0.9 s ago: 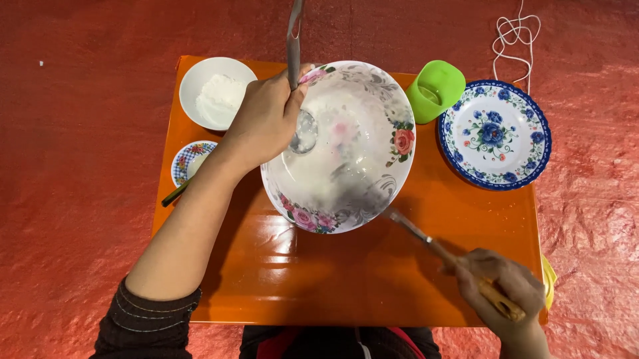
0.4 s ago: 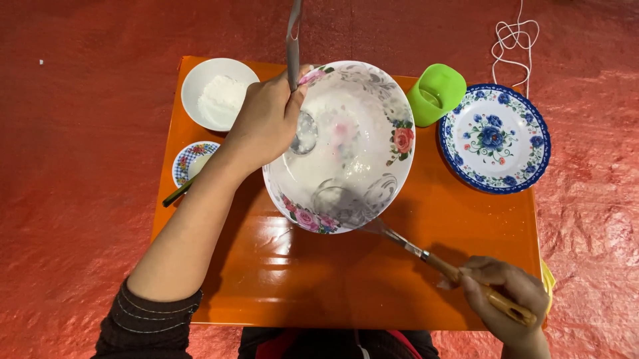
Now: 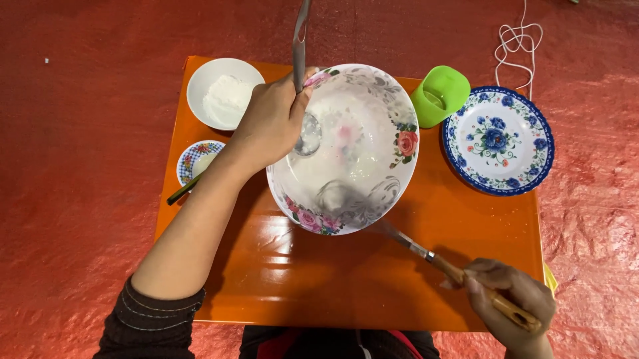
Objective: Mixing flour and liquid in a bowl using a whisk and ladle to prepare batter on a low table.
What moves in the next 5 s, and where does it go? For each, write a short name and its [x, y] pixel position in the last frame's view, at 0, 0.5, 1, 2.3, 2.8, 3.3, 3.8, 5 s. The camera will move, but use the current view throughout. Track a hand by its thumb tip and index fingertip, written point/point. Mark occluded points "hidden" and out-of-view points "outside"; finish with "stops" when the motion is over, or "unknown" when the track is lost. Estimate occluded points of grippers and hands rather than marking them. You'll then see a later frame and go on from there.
large floral mixing bowl: [342, 150] [343, 150] [369, 167] [349, 149] [347, 147] [349, 148] [347, 150] [360, 182]
wire whisk with wooden handle: [424, 252] [461, 222] [473, 234] [442, 221] [439, 223] [424, 250] [446, 222] [406, 102]
metal ladle: [300, 74] [292, 75] [282, 153] [335, 67] [335, 67] [334, 69] [333, 71] [309, 156]
left hand: [306, 88]/[316, 73] [303, 86]/[319, 63] [297, 148]/[305, 112] [343, 72]/[319, 96] [342, 70]/[325, 90] [342, 71]/[323, 90] [341, 74]/[343, 82] [325, 154]/[351, 120]
right hand: [468, 280]/[478, 291] [511, 244]/[516, 262] [527, 247]/[532, 267] [478, 245]/[484, 260] [471, 255]/[479, 266] [469, 275]/[480, 288] [480, 257]/[489, 264] [410, 49]/[427, 84]

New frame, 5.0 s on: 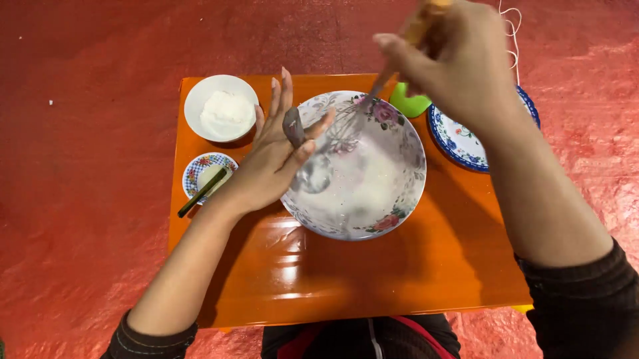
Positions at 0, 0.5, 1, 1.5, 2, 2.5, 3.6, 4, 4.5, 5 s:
large floral mixing bowl: [351, 166] [346, 168] [346, 168] [342, 164] [349, 158] [347, 157] [347, 162] [339, 163] stops
wire whisk with wooden handle: [379, 84] [338, 102] [337, 109] [247, 159] [276, 172] [272, 167] [266, 157] [262, 160] [271, 167] [265, 165]
metal ladle: [301, 146] [334, 138] [352, 145] [415, 166] [427, 172] [411, 160] [412, 194] [407, 192] [422, 205] [406, 223]
left hand: [314, 141]/[335, 109] [342, 134]/[356, 100] [356, 157]/[352, 115] [286, 165]/[276, 169] [279, 197]/[269, 202] [290, 155]/[281, 148] [283, 154]/[286, 145] [281, 155]/[276, 139] [288, 159]/[287, 141] [284, 159]/[282, 149]
right hand: [375, 37]/[396, 65] [338, 144]/[344, 111] [350, 137]/[362, 108] [445, 169]/[468, 146] [453, 157]/[445, 173] [443, 148]/[431, 160] [441, 214]/[432, 214] [450, 221]/[444, 221] [467, 206]/[461, 211] [436, 261]/[430, 248]

